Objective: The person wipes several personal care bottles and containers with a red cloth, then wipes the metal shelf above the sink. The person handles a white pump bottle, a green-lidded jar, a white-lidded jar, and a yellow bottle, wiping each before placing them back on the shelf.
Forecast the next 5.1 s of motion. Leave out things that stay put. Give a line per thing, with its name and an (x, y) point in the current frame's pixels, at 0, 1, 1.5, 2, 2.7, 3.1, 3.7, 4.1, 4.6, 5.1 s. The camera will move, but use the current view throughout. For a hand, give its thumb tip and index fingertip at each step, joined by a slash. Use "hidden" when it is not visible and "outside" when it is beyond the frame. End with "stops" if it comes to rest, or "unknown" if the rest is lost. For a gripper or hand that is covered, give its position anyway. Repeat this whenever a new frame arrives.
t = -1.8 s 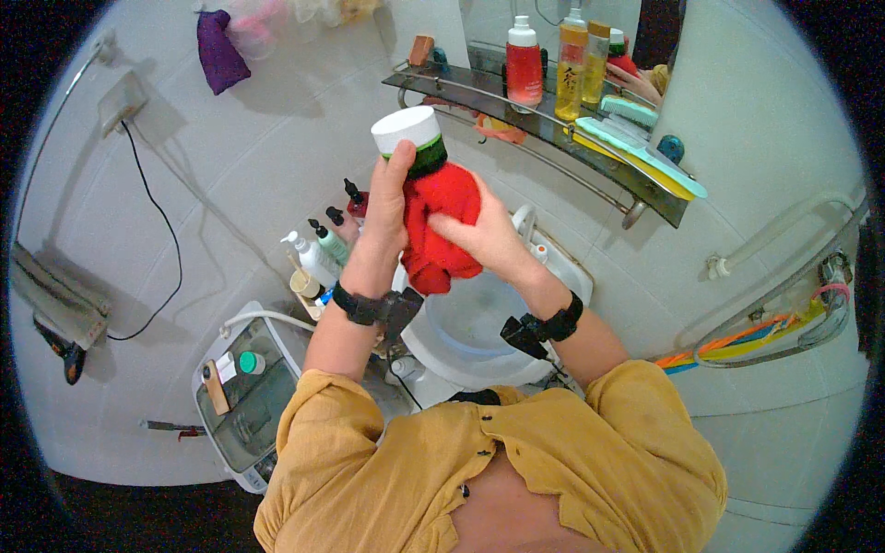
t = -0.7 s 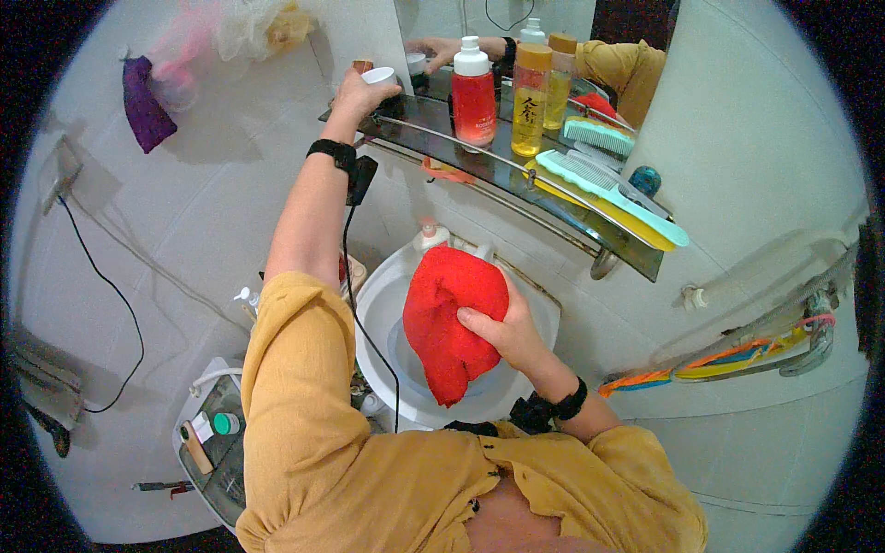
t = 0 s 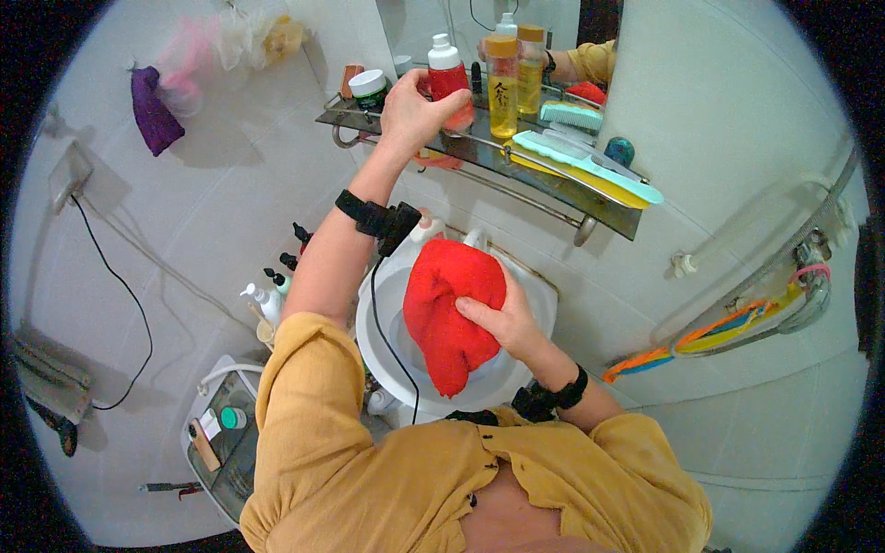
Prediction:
red cloth: (451, 310) (455, 301) (450, 305) (449, 305) (428, 130) (434, 132) (450, 137) (460, 139) (450, 126) (477, 109)
red bottle with white pump: (448, 83) (381, 67) stops
small black tube: hidden (438, 104) (438, 104) (418, 86) (357, 141) (373, 153) (360, 155) (357, 159) (356, 157) (344, 126)
left hand: (467, 95)/(433, 78) (395, 70)/(371, 69) (386, 59)/(358, 57) (430, 82)/(415, 93) (362, 133)/(368, 139) (376, 144)/(383, 148) (365, 149)/(369, 154) (362, 152)/(368, 157) (362, 148)/(367, 152) (352, 119)/(353, 123)
right hand: (459, 303)/(465, 262) (462, 297)/(468, 255) (458, 299)/(462, 257) (457, 292)/(462, 255) (384, 95)/(383, 55) (406, 99)/(395, 96) (419, 107)/(417, 98) (422, 105)/(424, 94) (408, 101)/(407, 96) (399, 82)/(405, 78)

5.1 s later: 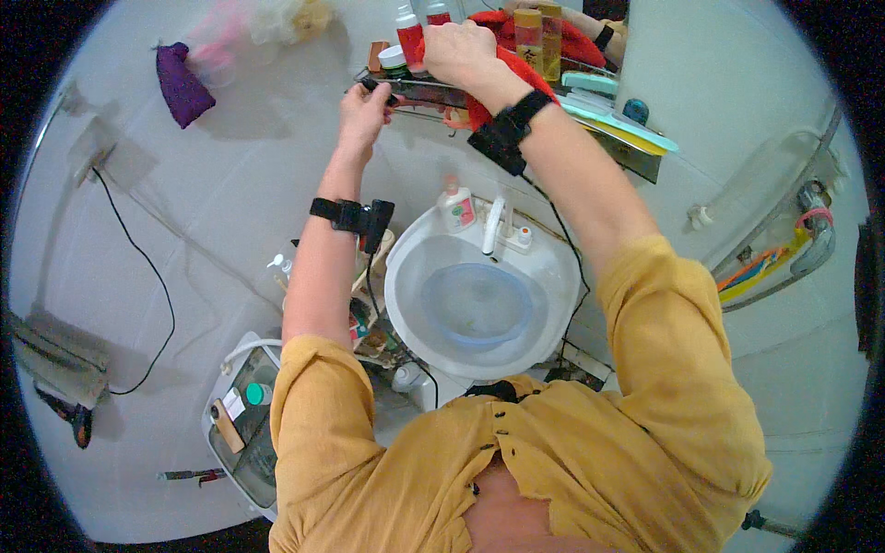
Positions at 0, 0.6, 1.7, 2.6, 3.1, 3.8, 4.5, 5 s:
red cloth: (505, 76) (498, 222) (513, 230) (516, 238) (519, 240) (534, 257) (599, 246) (635, 201)
small black tube: (379, 91) (441, 60) hidden (451, 58) stops
yellow bottle with gold cap: (528, 41) (528, 41) (528, 41) (426, 49) stops
bunch of teal and yellow combs: (618, 127) (618, 127) (618, 127) (618, 127) (618, 127) (627, 128) (631, 105) (638, 77)
left hand: (387, 85)/(387, 89) (449, 62)/(437, 59) (512, 55)/(486, 37) (436, 56)/(410, 44) (440, 54)/(408, 46) (610, 134)/(619, 123) (609, 114)/(618, 109) (613, 81)/(618, 79)
right hand: (433, 51)/(436, 48) (518, 201)/(497, 194) (537, 214)/(515, 204) (542, 226)/(520, 215) (544, 227)/(520, 215) (558, 247)/(536, 234) (620, 208)/(606, 216) (657, 138)/(646, 150)

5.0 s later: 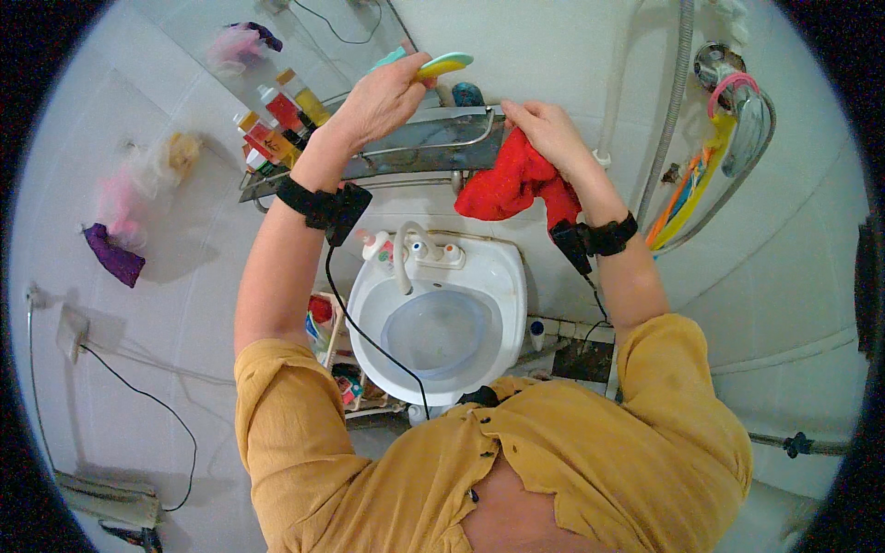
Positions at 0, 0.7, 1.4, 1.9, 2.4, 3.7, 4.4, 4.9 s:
red cloth: (517, 182) (541, 167) (417, 78) (376, 126) (415, 125) (400, 123) (380, 131) (367, 142)
bunch of teal and yellow combs: (415, 75) (440, 62) (261, 179) (315, 206) (319, 204) (330, 229) (315, 251) (316, 254)
left hand: (418, 84)/(428, 76) (463, 62)/(470, 52) (264, 139)/(274, 159) (312, 175)/(318, 168) (317, 166)/(322, 166) (314, 198)/(318, 194) (292, 218)/(299, 215) (294, 224)/(300, 219)
right hand: (507, 107)/(510, 122) (536, 90)/(533, 93) (284, 3)/outside (342, 153)/(320, 145) (387, 120)/(381, 119) (363, 127)/(375, 129) (313, 193)/(302, 179) (314, 198)/(300, 181)

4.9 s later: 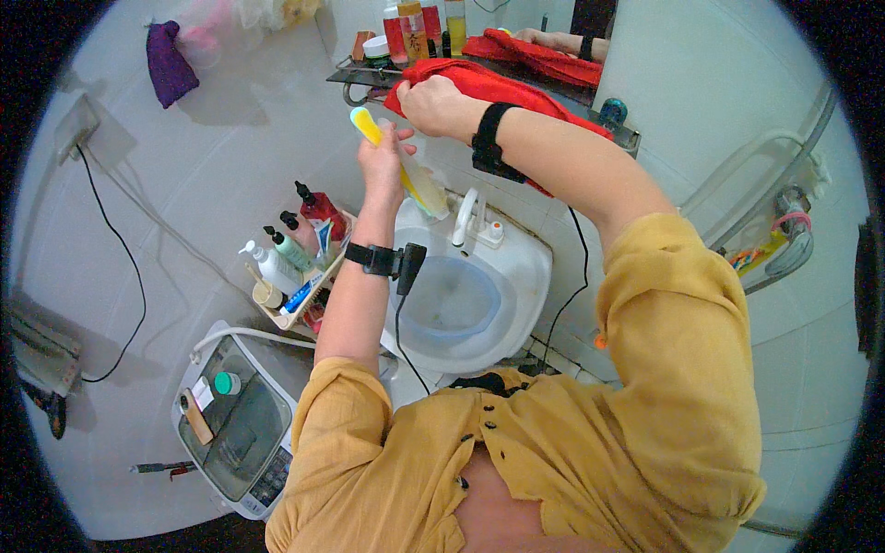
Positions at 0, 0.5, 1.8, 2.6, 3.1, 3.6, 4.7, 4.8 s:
red cloth: (498, 94) (525, 108) (468, 101) (531, 130) (538, 95) (572, 120) (593, 137) (585, 130)
bunch of teal and yellow combs: (401, 163) (403, 164) (404, 168) (423, 166) (451, 161) (459, 163) (483, 161) (482, 160)
left hand: (391, 124)/(395, 124) (392, 126)/(397, 127) (397, 131)/(402, 132) (418, 127)/(422, 126) (450, 123)/(453, 121) (460, 125)/(462, 123) (483, 121)/(487, 120) (481, 120)/(485, 119)
right hand: (418, 113)/(413, 90) (471, 130)/(464, 110) (416, 105)/(416, 98) (536, 62)/(545, 60) (505, 59)/(482, 49) (547, 88)/(533, 84) (563, 98)/(550, 100) (550, 78)/(537, 80)

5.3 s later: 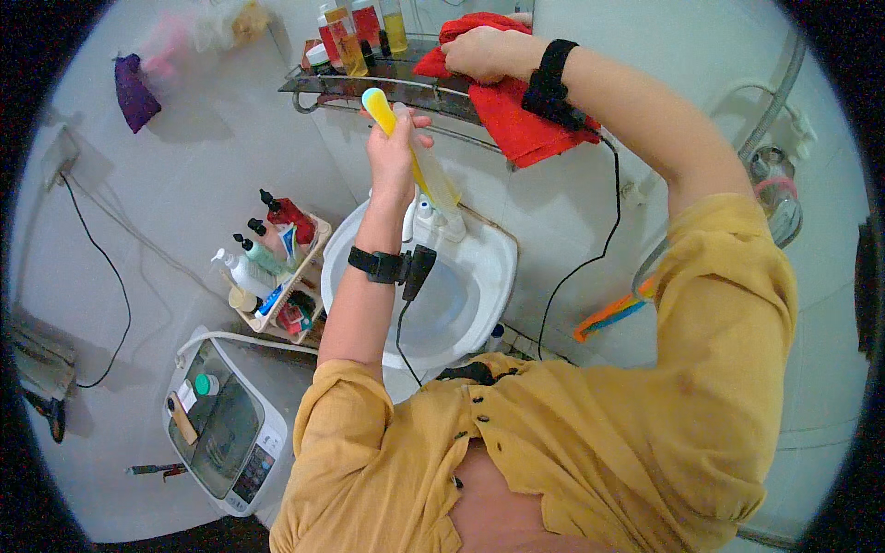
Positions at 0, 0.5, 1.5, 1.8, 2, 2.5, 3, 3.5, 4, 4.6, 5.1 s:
red cloth: (509, 105) (535, 113) (527, 146) (532, 169) (532, 163) (525, 139) (634, 152) (547, 143) (559, 153) (555, 176) (558, 205)
bunch of teal and yellow combs: (413, 153) (410, 167) (426, 208) (424, 215) (430, 209) (446, 195) (465, 137) (458, 112) (460, 111) (461, 115) (468, 117)
left hand: (406, 111)/(412, 112) (404, 124)/(410, 125) (411, 148)/(428, 150) (412, 158)/(428, 157) (419, 153)/(434, 153) (437, 140)/(451, 141) (477, 100)/(484, 100) (480, 89)/(481, 87) (482, 93)/(481, 94) (483, 93)/(482, 89) (491, 92)/(488, 92)
right hand: (479, 71)/(461, 68) (526, 78)/(514, 75) (503, 133)/(511, 87) (502, 137)/(508, 88) (497, 135)/(511, 91) (538, 77)/(542, 66) (648, 120)/(647, 108) (546, 85)/(547, 86) (605, 118)/(596, 120) (559, 145)/(578, 125) (562, 147)/(568, 130)

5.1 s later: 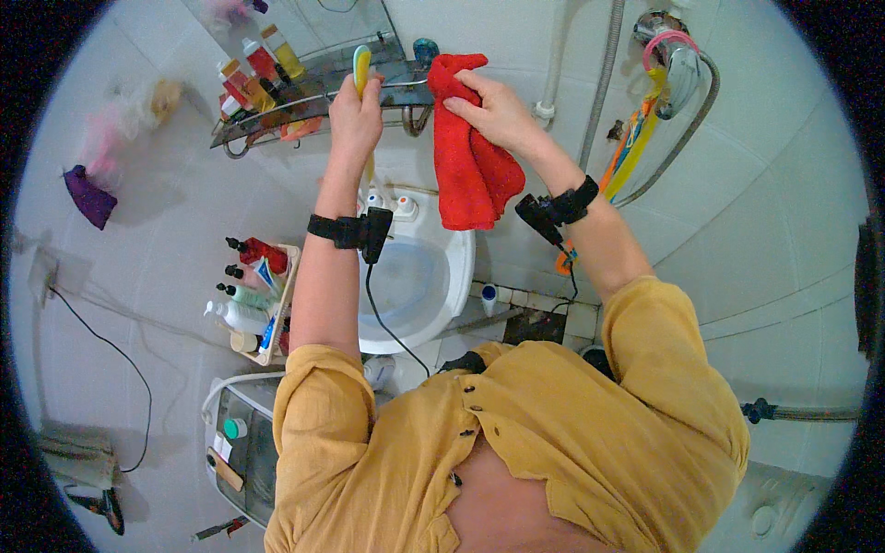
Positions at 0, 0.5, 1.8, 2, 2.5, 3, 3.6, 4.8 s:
red cloth: (467, 149) (440, 128) (494, 144) (494, 144) (488, 148) (495, 152) (489, 158) (503, 166)
bunch of teal and yellow combs: (364, 108) (352, 126) (329, 72) (320, 79) (310, 96) (322, 86) (311, 94) (352, 66)
left hand: (373, 79)/(374, 80) (347, 81)/(354, 78) (351, 76)/(352, 62) (340, 83)/(344, 71) (334, 99)/(334, 82) (331, 95)/(345, 79) (325, 106)/(328, 87) (355, 66)/(364, 57)
right hand: (448, 98)/(452, 82) (405, 92)/(411, 76) (498, 88)/(489, 81) (498, 89)/(490, 82) (490, 94)/(481, 87) (498, 100)/(489, 91) (489, 107)/(480, 97) (508, 116)/(498, 110)

